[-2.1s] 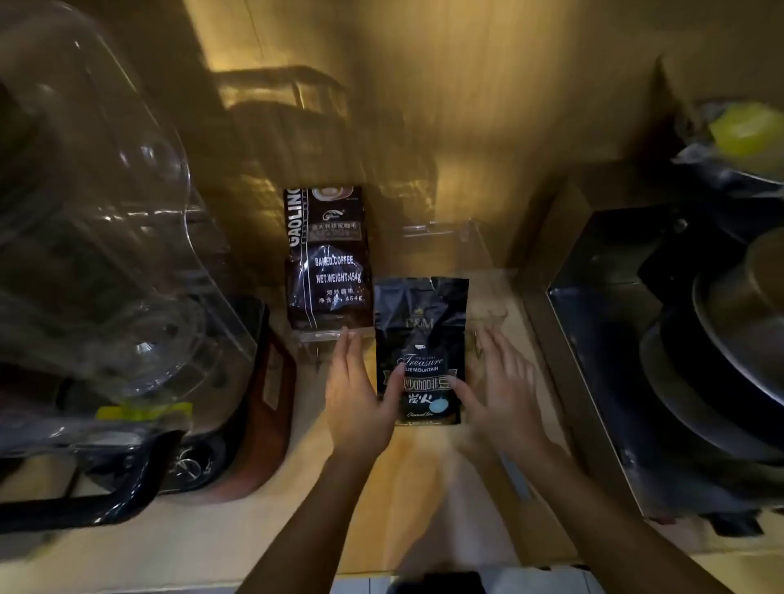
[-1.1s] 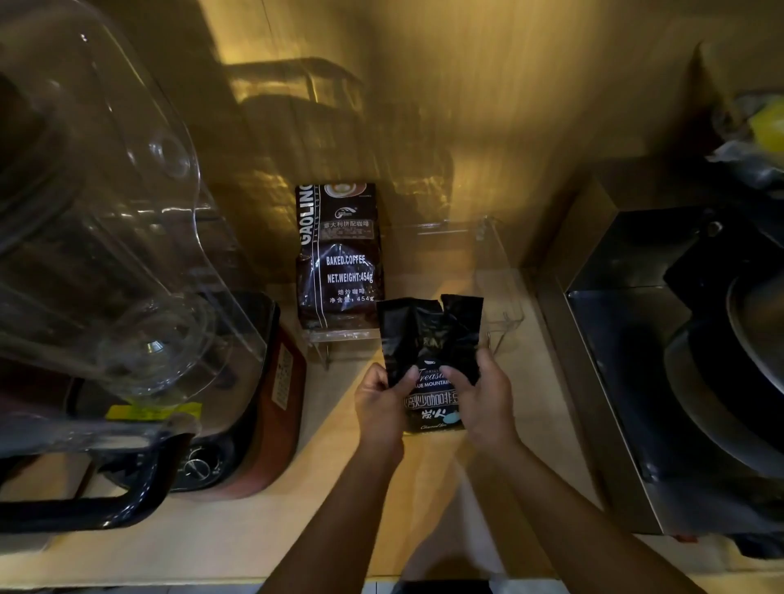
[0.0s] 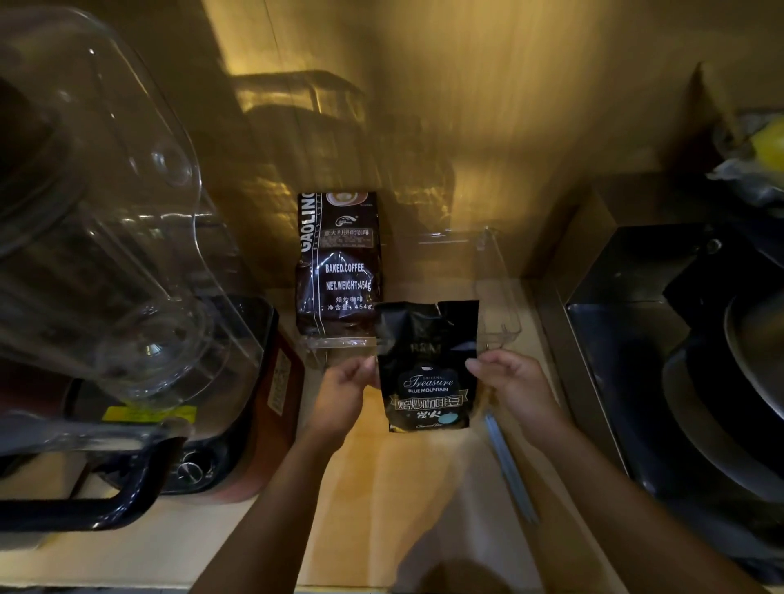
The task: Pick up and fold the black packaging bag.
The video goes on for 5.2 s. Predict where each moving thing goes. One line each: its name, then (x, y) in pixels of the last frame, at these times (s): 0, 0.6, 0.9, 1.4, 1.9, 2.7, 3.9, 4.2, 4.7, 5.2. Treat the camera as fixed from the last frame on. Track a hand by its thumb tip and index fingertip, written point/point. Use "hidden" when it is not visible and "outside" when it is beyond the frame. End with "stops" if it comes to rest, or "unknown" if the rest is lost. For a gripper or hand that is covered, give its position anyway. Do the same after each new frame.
black coffee bag: (428, 366) (434, 376) (436, 373) (429, 387) (436, 392) (429, 413) (423, 380) (424, 380) (422, 380) (430, 395)
left hand: (376, 359)/(386, 377) (395, 381)/(396, 379) (387, 377)/(399, 372) (410, 385)/(406, 375) (432, 404)/(418, 390) (410, 394)/(412, 398) (391, 377)/(386, 390) (391, 377)/(373, 369) (389, 377)/(396, 369) (402, 381)/(405, 386)
right hand: (467, 362)/(467, 369) (463, 374)/(458, 369) (474, 359)/(463, 360) (479, 368)/(458, 368) (431, 404)/(448, 374) (442, 391)/(446, 387) (453, 383)/(454, 386) (457, 378)/(467, 383) (453, 385)/(448, 369) (444, 386)/(450, 393)

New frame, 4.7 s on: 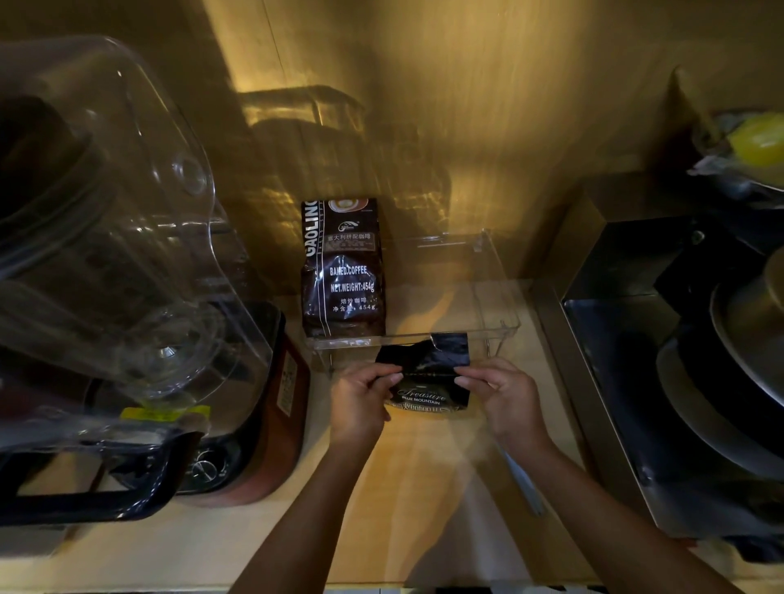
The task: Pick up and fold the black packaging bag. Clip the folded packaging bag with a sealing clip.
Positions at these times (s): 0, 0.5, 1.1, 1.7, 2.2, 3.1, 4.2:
black coffee bag: (426, 375) (434, 389) (437, 406) (434, 407) (445, 397) (455, 388) (452, 385)
light blue sealing clip: (522, 478) (522, 478) (522, 478) (522, 478) (522, 478) (522, 478) (513, 369)
left hand: (394, 374)/(401, 366) (406, 376)/(410, 382) (425, 396)/(429, 401) (411, 400)/(400, 407) (436, 383)/(434, 374) (462, 362)/(468, 363) (492, 343)/(484, 346)
right hand: (456, 379)/(451, 364) (447, 381)/(453, 386) (429, 397)/(431, 401) (453, 398)/(472, 400) (454, 362)/(466, 378) (477, 352)/(484, 361) (509, 381)/(516, 373)

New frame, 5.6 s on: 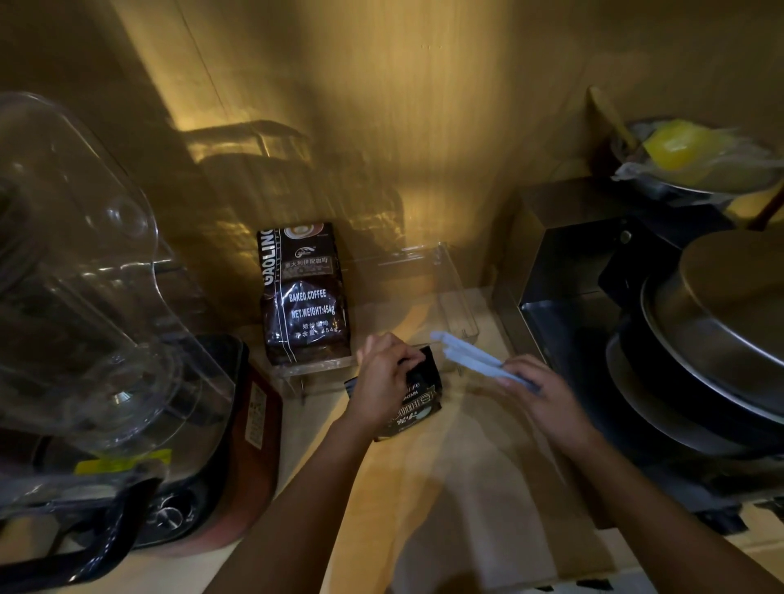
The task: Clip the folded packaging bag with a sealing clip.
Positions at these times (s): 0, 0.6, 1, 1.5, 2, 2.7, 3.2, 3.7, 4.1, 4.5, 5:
black coffee bag: (414, 396) (411, 404) (421, 401) (416, 401) (424, 403) (429, 405) (430, 400) (434, 403) (433, 405) (435, 406) (425, 404)
light blue sealing clip: (483, 361) (461, 372) (445, 365) (424, 365) (394, 374) (398, 376) (429, 370) (430, 371) (426, 373) (430, 377) (423, 378)
left hand: (414, 352)/(422, 354) (415, 360)/(420, 362) (406, 366)/(422, 365) (401, 364)/(413, 364) (407, 362)/(419, 363) (422, 366)/(429, 369) (416, 355)/(415, 362) (432, 373)/(420, 364) (428, 382)/(421, 364) (426, 380)/(418, 368) (406, 391)/(400, 373)
right hand: (494, 382)/(493, 383) (475, 386)/(466, 352) (456, 373)/(454, 363) (450, 375)/(453, 365) (432, 375)/(433, 362) (429, 384)/(431, 366) (457, 378)/(458, 363) (460, 378)/(461, 360) (454, 379)/(458, 366) (441, 381)/(441, 365) (438, 374)/(442, 363)

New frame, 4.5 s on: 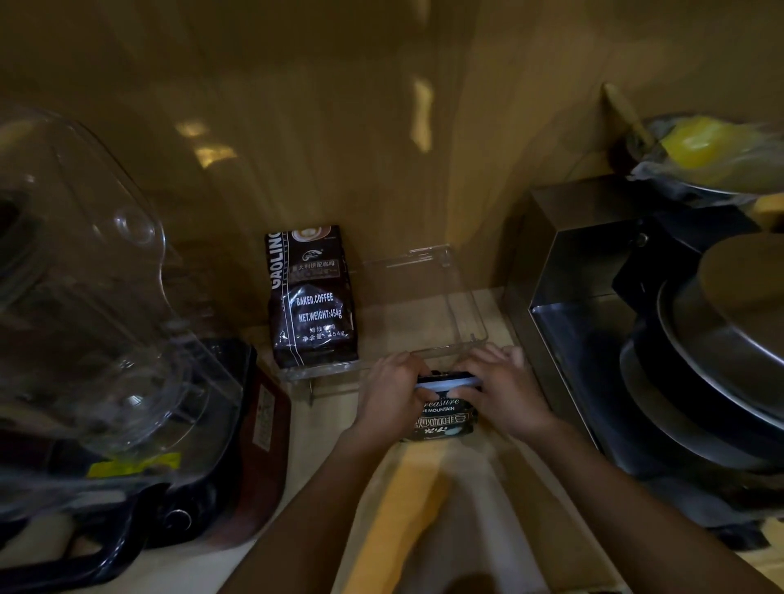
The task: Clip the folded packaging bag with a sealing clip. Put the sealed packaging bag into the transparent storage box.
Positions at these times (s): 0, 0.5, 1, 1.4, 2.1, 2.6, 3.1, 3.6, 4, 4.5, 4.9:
black coffee bag: (442, 412) (432, 410) (428, 409) (429, 406) (431, 405) (434, 397) (434, 395) (425, 301) (410, 275) (410, 266) (405, 235)
light blue sealing clip: (437, 383) (431, 384) (424, 382) (425, 378) (427, 378) (427, 368) (424, 362) (410, 246) (398, 232) (397, 223) (392, 195)
left hand: (433, 386)/(426, 373) (413, 396)/(407, 378) (411, 394)/(401, 373) (412, 388)/(403, 377) (410, 385)/(405, 378) (404, 390)/(383, 374) (402, 396)/(390, 405) (384, 289)/(362, 298) (380, 263)/(372, 270) (395, 272)/(372, 268) (394, 245)/(362, 240)
right hand: (449, 386)/(449, 370) (446, 380)/(450, 368) (439, 380)/(440, 369) (439, 378)/(442, 365) (438, 371)/(442, 361) (454, 379)/(478, 347) (469, 388)/(475, 395) (466, 279)/(476, 289) (446, 258)/(451, 264) (433, 312)/(446, 273) (427, 278)/(440, 243)

